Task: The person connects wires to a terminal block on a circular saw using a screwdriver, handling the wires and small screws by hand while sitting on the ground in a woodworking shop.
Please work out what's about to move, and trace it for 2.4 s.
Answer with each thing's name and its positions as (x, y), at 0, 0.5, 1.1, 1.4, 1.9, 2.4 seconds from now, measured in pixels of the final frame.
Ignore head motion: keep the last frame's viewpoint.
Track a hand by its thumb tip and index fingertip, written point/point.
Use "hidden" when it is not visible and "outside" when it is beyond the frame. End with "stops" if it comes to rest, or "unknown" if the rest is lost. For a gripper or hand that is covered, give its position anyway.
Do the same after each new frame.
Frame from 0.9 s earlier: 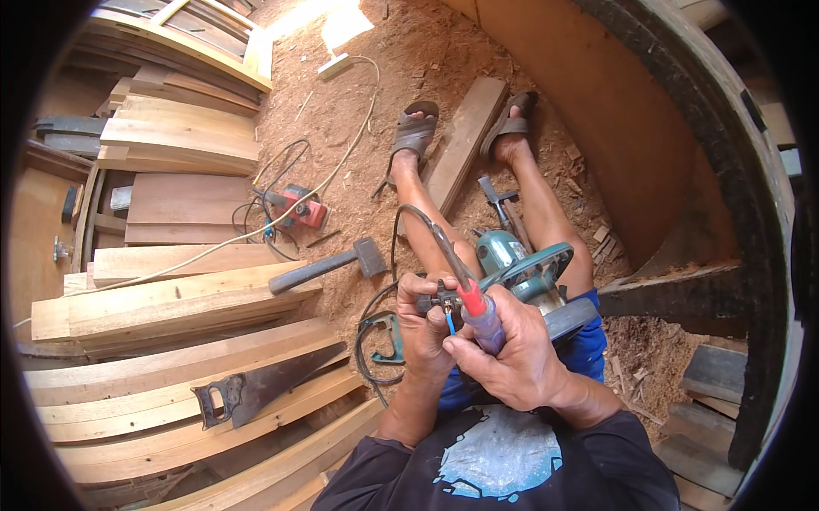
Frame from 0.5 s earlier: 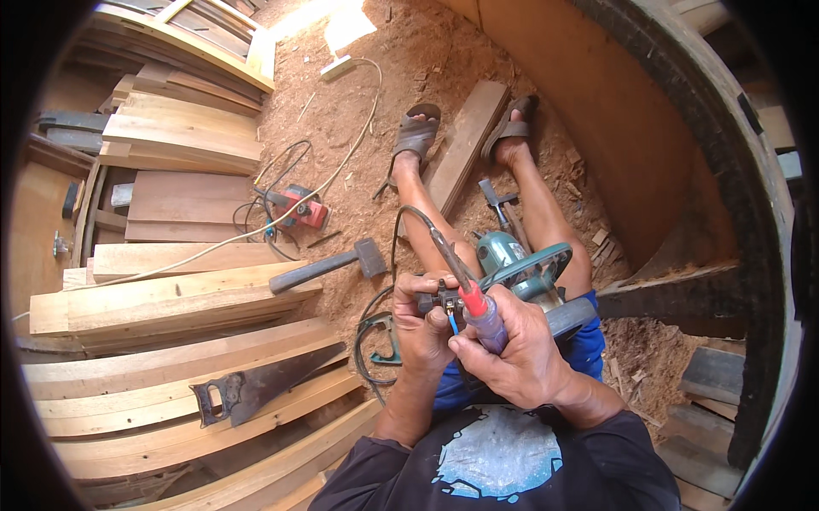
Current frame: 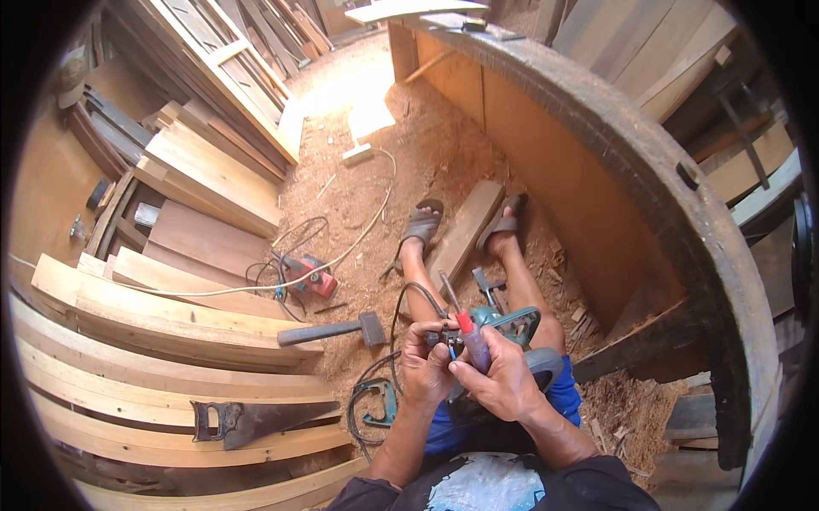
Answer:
red-handled screwdriver: (466, 326) (540, 292) (556, 315) (547, 324) (673, 112) (561, 284)
black switch terminal block with blue wire: (444, 339) (435, 342) (417, 366) (391, 367) (397, 372) (403, 384)
left hand: (440, 350)/(437, 329) (428, 349)/(428, 328) (407, 375)/(408, 351) (382, 377)/(386, 354) (387, 385)/(390, 357) (388, 391)/(393, 366)
right hand: (459, 364)/(467, 346) (527, 325)/(532, 314) (541, 340)/(532, 342) (527, 354)/(527, 363) (572, 204)/(573, 179) (556, 299)/(560, 301)

